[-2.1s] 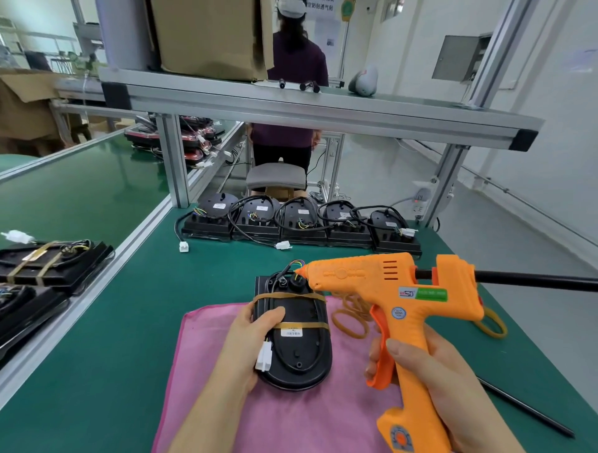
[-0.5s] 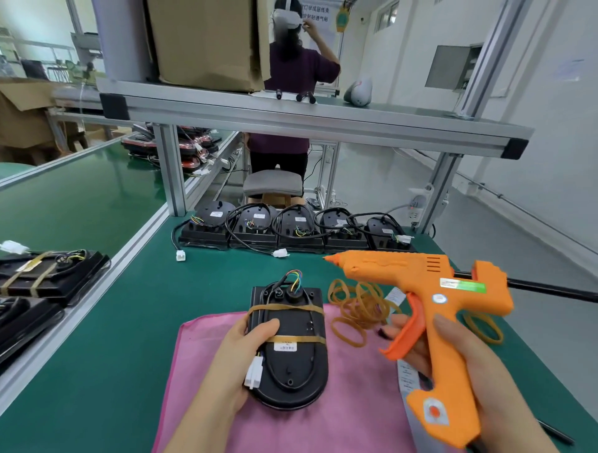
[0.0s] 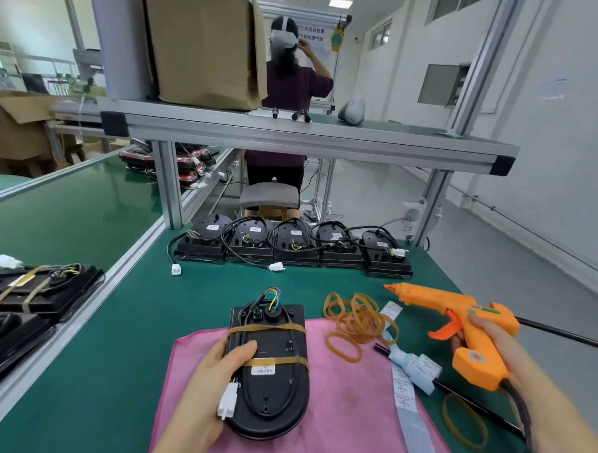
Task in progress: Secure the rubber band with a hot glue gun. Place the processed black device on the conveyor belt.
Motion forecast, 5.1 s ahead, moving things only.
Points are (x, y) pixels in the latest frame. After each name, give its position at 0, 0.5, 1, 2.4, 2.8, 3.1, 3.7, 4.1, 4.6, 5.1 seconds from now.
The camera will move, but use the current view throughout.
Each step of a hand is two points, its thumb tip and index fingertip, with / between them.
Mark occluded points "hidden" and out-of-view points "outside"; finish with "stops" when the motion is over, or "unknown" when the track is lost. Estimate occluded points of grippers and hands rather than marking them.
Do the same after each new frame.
black device with cable: (267, 368) (269, 366) (265, 365) (125, 320) (28, 272) outside outside outside (21, 286) (21, 286)
left hand: (257, 353)/(265, 338) (261, 352)/(268, 336) (253, 351)/(259, 336) (43, 375)/(122, 337) (21, 295)/(29, 289) outside/(2, 297) outside outside (23, 330)/(42, 328) (259, 281)/(262, 280)

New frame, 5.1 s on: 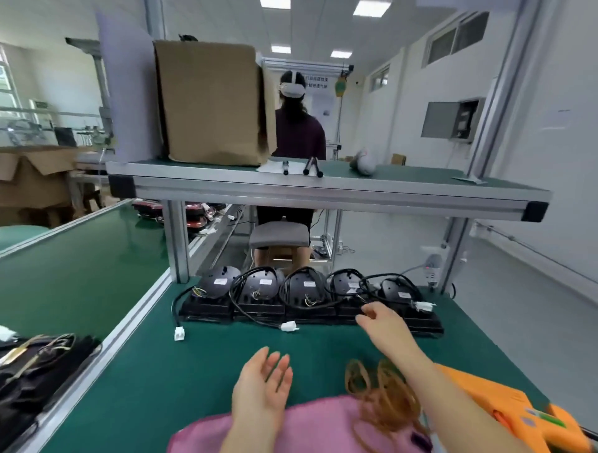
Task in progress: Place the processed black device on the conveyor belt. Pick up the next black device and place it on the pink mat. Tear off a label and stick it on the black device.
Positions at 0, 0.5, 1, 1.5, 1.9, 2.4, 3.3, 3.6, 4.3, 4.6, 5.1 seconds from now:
black device with cable: (407, 304) (401, 303) (409, 310) (361, 329) (306, 430) (310, 443) (314, 447) stops
left hand: (271, 353)/(274, 350) (276, 359)/(284, 359) (273, 363)/(280, 362) (319, 341)/(319, 347) (270, 398)/(277, 406) (281, 409)/(279, 425) (229, 398)/(220, 402) outside outside outside outside
right hand: (357, 316)/(361, 309) (401, 336)/(412, 295) (411, 337)/(419, 307) (362, 377)/(371, 337) outside/(312, 431) outside/(314, 443) outside/(457, 443) outside outside outside outside

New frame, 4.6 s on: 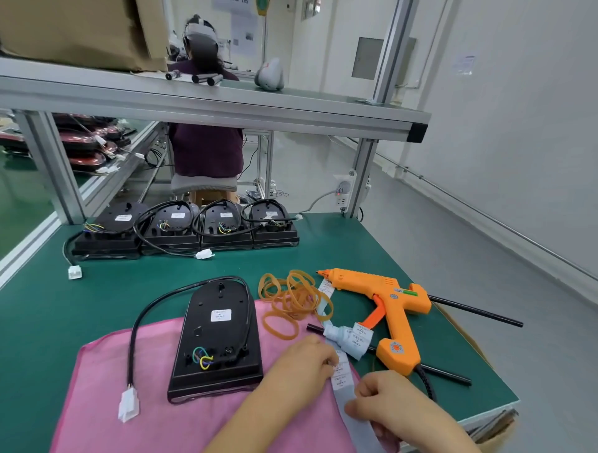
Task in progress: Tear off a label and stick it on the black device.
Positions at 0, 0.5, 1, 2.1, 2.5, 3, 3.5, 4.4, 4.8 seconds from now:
small white label: (342, 380) (345, 382) (349, 382) (312, 331) (247, 316) (213, 310) (218, 313) stops
strip of white labels: (345, 392) (348, 406) (353, 405) (346, 401) stops
left hand: (331, 358)/(337, 349) (345, 384)/(344, 366) (350, 372)/(346, 368) (300, 330)/(296, 343) (229, 294)/(233, 299) (216, 305)/(210, 311) (215, 304)/(205, 314) (217, 303)/(210, 313) (218, 300)/(214, 307)
right hand: (344, 409)/(368, 408) (341, 393)/(352, 401) (347, 389)/(347, 397) (310, 325)/(305, 351) (255, 314)/(259, 329) (221, 306)/(222, 312) (224, 307)/(228, 312) (229, 308)/(235, 315) (225, 307)/(233, 309)

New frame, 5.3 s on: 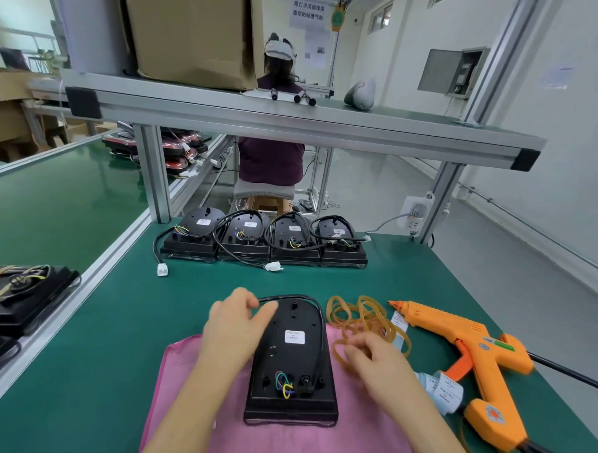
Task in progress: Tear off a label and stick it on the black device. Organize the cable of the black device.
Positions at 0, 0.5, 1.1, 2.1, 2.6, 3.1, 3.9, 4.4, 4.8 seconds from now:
black device with cable: (292, 359) (295, 342) (307, 352) (316, 362) (322, 368) (356, 325) (348, 322) (343, 336) (338, 336)
small white label: (294, 337) (297, 321) (305, 327) (312, 333) (315, 340) (359, 296) (344, 295) (336, 308) (332, 309)
left hand: (274, 299)/(259, 307) (261, 321)/(263, 312) (261, 298)/(262, 294) (290, 273)/(275, 281) (296, 254)/(283, 263) (268, 267)/(268, 279) (299, 255)/(296, 254) (310, 272)/(298, 293) (320, 287)/(291, 305)
right hand: (342, 343)/(340, 349) (324, 354)/(317, 360) (327, 331)/(322, 329) (335, 339)/(328, 331) (336, 344)/(335, 337) (365, 307)/(356, 306) (358, 300)/(362, 298) (351, 310)/(356, 304) (347, 313)/(347, 309)

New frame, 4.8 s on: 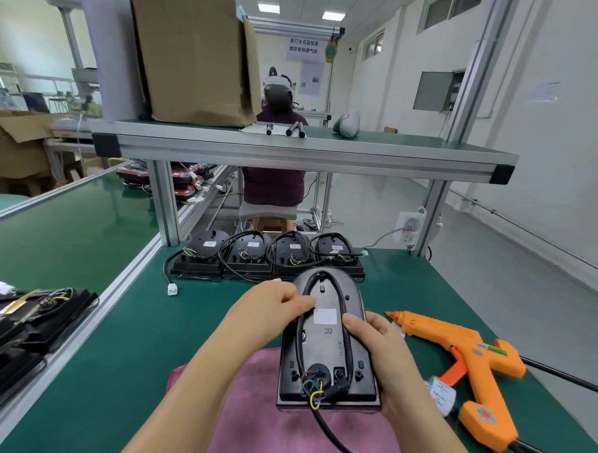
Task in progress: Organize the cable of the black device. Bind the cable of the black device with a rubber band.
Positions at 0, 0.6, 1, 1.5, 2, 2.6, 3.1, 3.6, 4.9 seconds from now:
black device with cable: (327, 338) (328, 334) (316, 333) (274, 302) (301, 344) (317, 367) (312, 395) (341, 389) (317, 379)
small white label: (325, 317) (327, 313) (318, 311) (268, 282) (301, 324) (319, 346) (311, 377) (343, 378) (322, 366)
left hand: (313, 297)/(287, 314) (314, 312)/(288, 333) (303, 317)/(305, 319) (254, 293)/(265, 294) (285, 335)/(287, 322) (303, 357)/(299, 341) (345, 336)/(340, 311) (354, 291)/(364, 320) (299, 336)/(293, 359)
right hand: (338, 320)/(340, 317) (340, 317)/(345, 313) (331, 312)/(329, 314) (326, 390)/(308, 410) (341, 322)/(329, 310) (337, 341)/(334, 330) (320, 373)/(331, 352) (348, 384)/(346, 370) (337, 375)/(309, 342)

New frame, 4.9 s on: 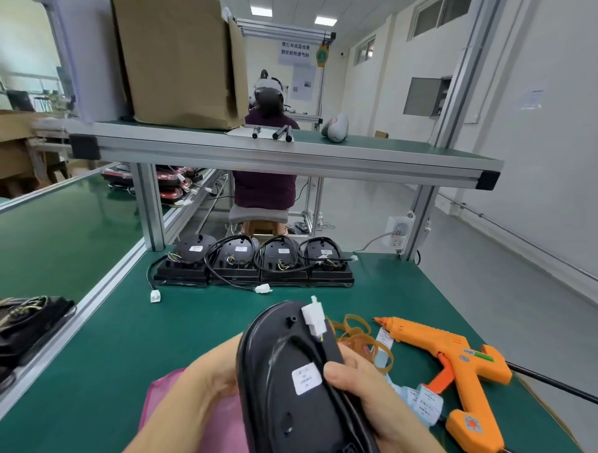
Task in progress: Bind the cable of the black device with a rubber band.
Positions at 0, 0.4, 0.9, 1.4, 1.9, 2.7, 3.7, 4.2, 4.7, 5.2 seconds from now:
black device with cable: (301, 392) (282, 414) (283, 408) (284, 406) (298, 385) (308, 388) (304, 379) (304, 382) (299, 388) (297, 386)
small white label: (306, 378) (284, 415) (282, 403) (283, 401) (295, 365) (302, 356) (286, 362) (290, 367) (292, 371) (295, 368)
tan rubber band: (333, 332) (287, 316) (270, 336) (279, 359) (293, 338) (325, 348) (312, 334) (316, 337) (314, 353) (319, 366)
left hand: (284, 346)/(276, 371) (282, 308)/(270, 300) (270, 338)/(248, 337) (252, 359)/(242, 380) (273, 373)/(256, 355) (310, 366)/(294, 367) (283, 340)/(287, 332) (282, 349)/(293, 344) (293, 357)/(295, 346) (301, 348)/(288, 341)
right hand: (321, 388)/(294, 352) (297, 425)/(290, 401) (297, 420)/(295, 386) (300, 426)/(294, 386) (304, 372)/(313, 354) (310, 367)/(322, 348) (334, 350)/(326, 347) (340, 355)/(352, 369) (340, 351)/(340, 352) (342, 381)/(348, 375)

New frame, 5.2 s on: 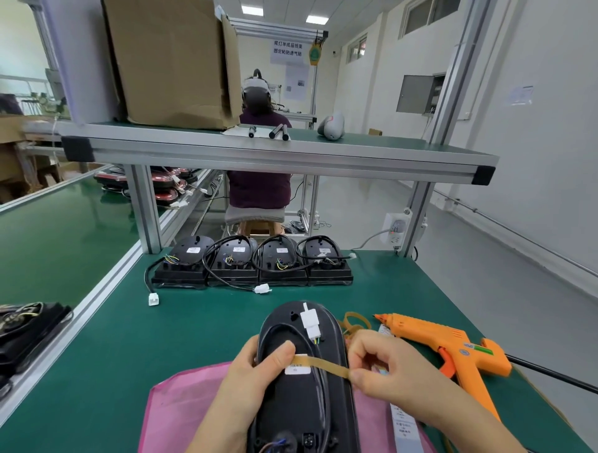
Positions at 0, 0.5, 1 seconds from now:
small white label: (298, 367) (312, 357) (314, 364)
left hand: (304, 347)/(290, 340) (295, 323)/(293, 315) (310, 320)/(304, 325)
right hand: (346, 378)/(352, 372) (320, 389)/(320, 342) (324, 403)/(318, 350)

